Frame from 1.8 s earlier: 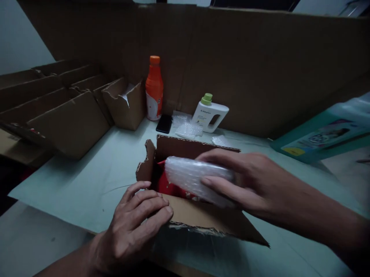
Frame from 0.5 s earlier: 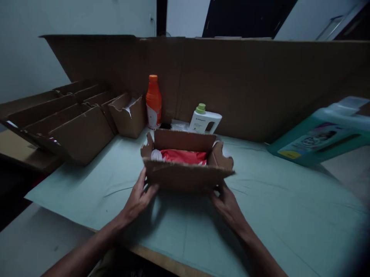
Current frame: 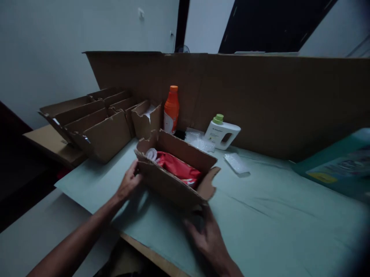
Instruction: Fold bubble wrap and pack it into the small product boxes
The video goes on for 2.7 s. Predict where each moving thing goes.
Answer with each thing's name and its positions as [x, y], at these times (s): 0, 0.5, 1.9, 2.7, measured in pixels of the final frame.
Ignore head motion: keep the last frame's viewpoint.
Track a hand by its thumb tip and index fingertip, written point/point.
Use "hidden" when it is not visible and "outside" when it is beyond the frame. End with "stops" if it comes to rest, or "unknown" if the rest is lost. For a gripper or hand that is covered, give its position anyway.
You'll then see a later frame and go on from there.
small cardboard box with red snack packet: [175, 172] [143, 158] [124, 141] [124, 141]
left hand: [147, 170]/[145, 157] [126, 191]/[128, 176] [124, 184]/[125, 181] [167, 153]/[167, 151]
right hand: [188, 217]/[192, 194] [161, 188]/[160, 178] [128, 194]/[131, 183] [151, 138]/[146, 137]

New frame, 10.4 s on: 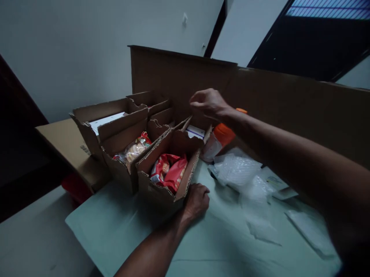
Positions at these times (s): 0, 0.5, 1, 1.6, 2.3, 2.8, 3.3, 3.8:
small cardboard box with red snack packet: [169, 171] [169, 171] [169, 171] [169, 171] [169, 171] [169, 171] [180, 180] [291, 269]

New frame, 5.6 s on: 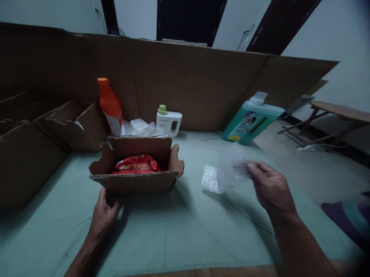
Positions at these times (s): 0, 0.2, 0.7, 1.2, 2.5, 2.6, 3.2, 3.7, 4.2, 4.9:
small cardboard box with red snack packet: [138, 169] [138, 169] [135, 164] [135, 164] [135, 164] [135, 164] [135, 164] [135, 164] [140, 161] [150, 146]
bubble wrap strip: [223, 174] [198, 184] [198, 184] [198, 184] [198, 184] [198, 184] [198, 184] [198, 184] [198, 184] [193, 179]
bubble wrap strip: hidden hidden hidden [168, 150] outside outside [144, 265] [139, 239] [147, 225] [147, 225]
left hand: [123, 197]/[115, 186] [119, 198]/[110, 183] [120, 185]/[114, 177] [117, 189]/[110, 184] [168, 267]/[167, 240] outside/[163, 229] [118, 253]/[120, 238] [113, 232]/[116, 219] [124, 180]/[119, 168] [123, 207]/[124, 194]
right hand: [248, 164]/[246, 160] [225, 176]/[228, 161] [171, 185]/[167, 168] [168, 138]/[169, 136] [256, 225]/[249, 220] [252, 224]/[245, 218] [209, 244]/[203, 227] [180, 221]/[175, 210] [164, 181]/[165, 166] [195, 187]/[193, 183]

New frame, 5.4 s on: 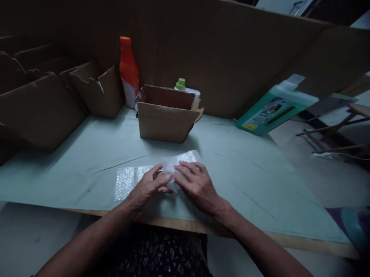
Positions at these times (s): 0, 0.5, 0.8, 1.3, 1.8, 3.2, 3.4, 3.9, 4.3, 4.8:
bubble wrap strip: [181, 163] [171, 167] [171, 175] [161, 179] [172, 196] [168, 171] [171, 170] [172, 169] [170, 172] [175, 191]
bubble wrap strip: [132, 182] [132, 182] [157, 179] [159, 185] [174, 198] [168, 172] [171, 171] [172, 170] [171, 173] [175, 192]
left hand: [170, 176]/[170, 167] [151, 169]/[151, 168] [150, 181]/[152, 173] [138, 179]/[137, 175] [157, 159]/[168, 151] [160, 182]/[160, 161] [162, 180]/[161, 159] [162, 175]/[166, 163] [165, 179]/[163, 168] [177, 192]/[179, 186]
right hand: [181, 178]/[173, 175] [207, 169]/[195, 159] [206, 178]/[192, 168] [174, 174]/[174, 168] [176, 204]/[175, 188] [177, 198]/[175, 183] [175, 195]/[169, 187] [177, 185]/[174, 175] [175, 175]/[172, 170] [178, 186]/[173, 181]

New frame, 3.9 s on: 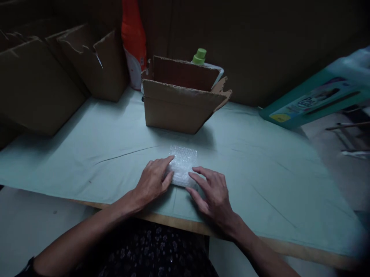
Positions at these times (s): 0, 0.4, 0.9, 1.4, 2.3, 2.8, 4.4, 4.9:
small cardboard box with red snack packet: [181, 97] [181, 97] [181, 97] [186, 98] [170, 122] [169, 122] hidden hidden
bubble wrap strip: [182, 166] [180, 170] [185, 194] [240, 127] [205, 117] [193, 114] [193, 114] hidden
bubble wrap strip: [182, 166] [180, 170] [185, 194] [242, 125] [205, 116] [193, 114] [193, 114] hidden
left hand: [170, 171]/[175, 158] [173, 178]/[171, 163] [187, 195]/[189, 187] [164, 93]/[171, 88] [169, 143]/[176, 146] [141, 157]/[128, 129] [177, 162]/[169, 138] [171, 167]/[173, 153]
right hand: [187, 184]/[184, 172] [185, 173]/[181, 166] [190, 189]/[183, 180] [249, 127]/[249, 122] [182, 112]/[185, 115] [236, 127]/[236, 117] unknown

